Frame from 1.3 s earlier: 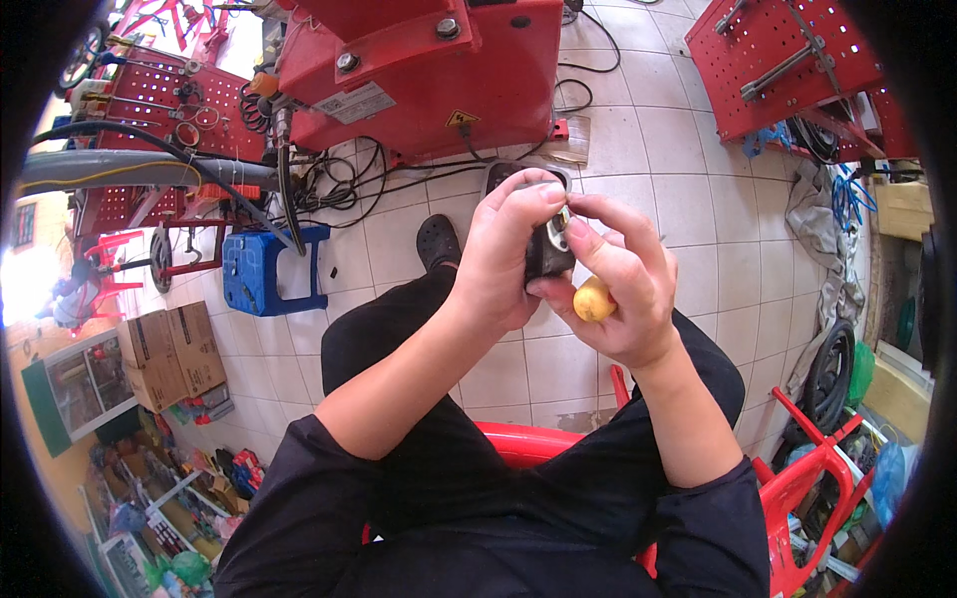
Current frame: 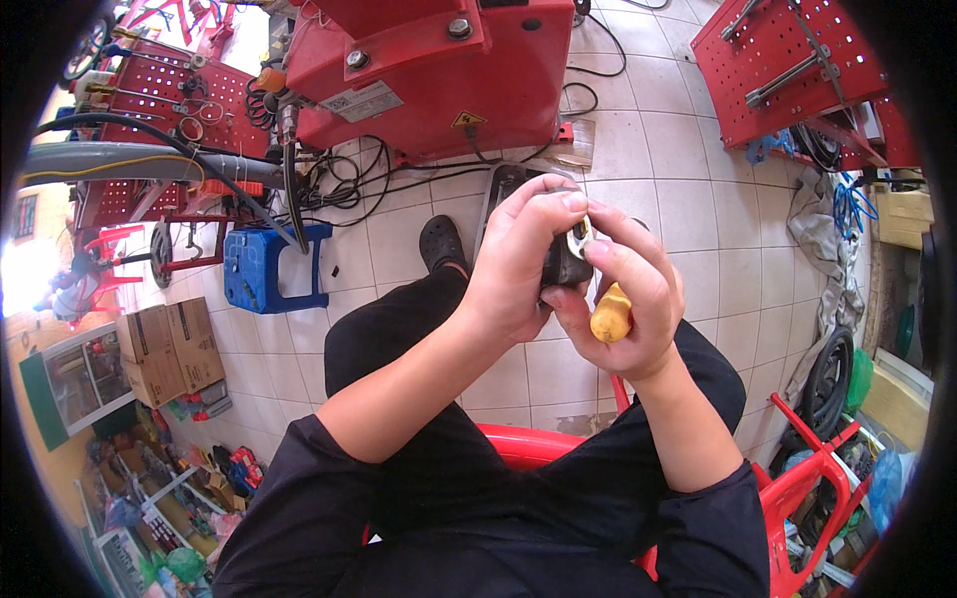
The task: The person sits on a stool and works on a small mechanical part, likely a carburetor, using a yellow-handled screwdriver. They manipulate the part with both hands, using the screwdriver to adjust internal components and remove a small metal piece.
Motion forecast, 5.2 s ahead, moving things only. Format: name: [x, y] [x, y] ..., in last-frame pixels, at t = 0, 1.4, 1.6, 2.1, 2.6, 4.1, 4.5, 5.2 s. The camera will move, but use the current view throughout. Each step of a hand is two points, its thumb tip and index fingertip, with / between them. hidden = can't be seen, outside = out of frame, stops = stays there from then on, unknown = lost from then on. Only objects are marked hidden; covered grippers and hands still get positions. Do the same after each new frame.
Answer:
dark metal mechanical part: [568, 254] [597, 228] [600, 241] [593, 261] [591, 258] [641, 210] stops
yellow-handled screwdriver: [612, 315] [654, 248] [658, 259] [656, 281] [653, 281] [682, 237] [683, 245] [673, 242]
left hand: [566, 197]/[576, 193] [592, 235]/[612, 199] [593, 256]/[609, 222] [584, 284]/[602, 253] [578, 280]/[601, 254] [614, 241]/[627, 222] [617, 237]/[622, 210] [614, 232]/[616, 213]
right hand: [542, 291]/[593, 244] [627, 228]/[612, 200] [627, 243]/[611, 206] [625, 269]/[608, 227] [623, 271]/[605, 225] [659, 204]/[644, 190] [658, 210]/[657, 190] [646, 212]/[643, 193]

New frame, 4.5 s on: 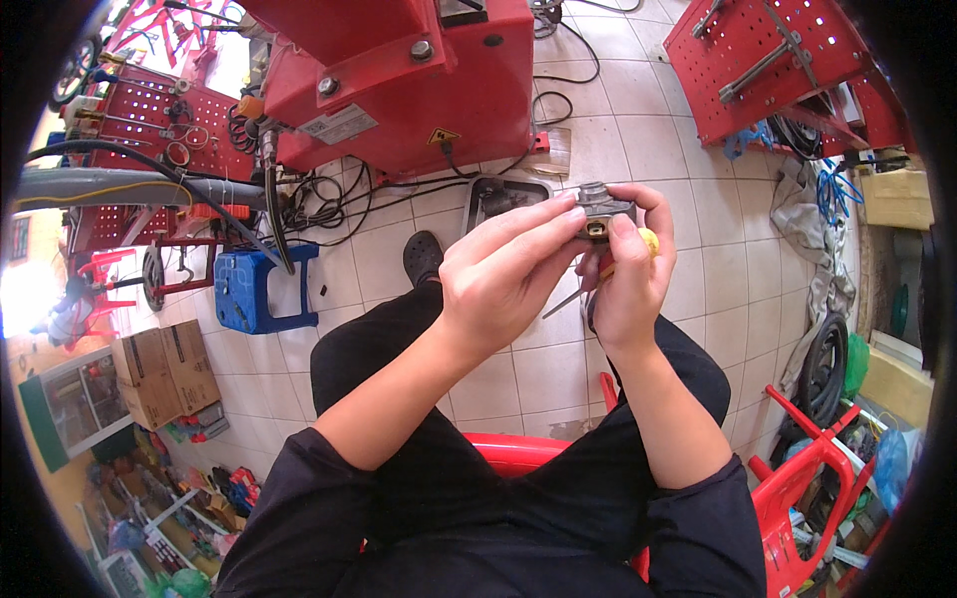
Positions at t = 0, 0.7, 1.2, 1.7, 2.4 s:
yellow-handled screwdriver: [643, 245] [634, 242] [628, 242] [623, 237] [629, 242]
right hand: [615, 213]/[615, 193] [604, 215]/[601, 197] [595, 214]/[600, 196] stops

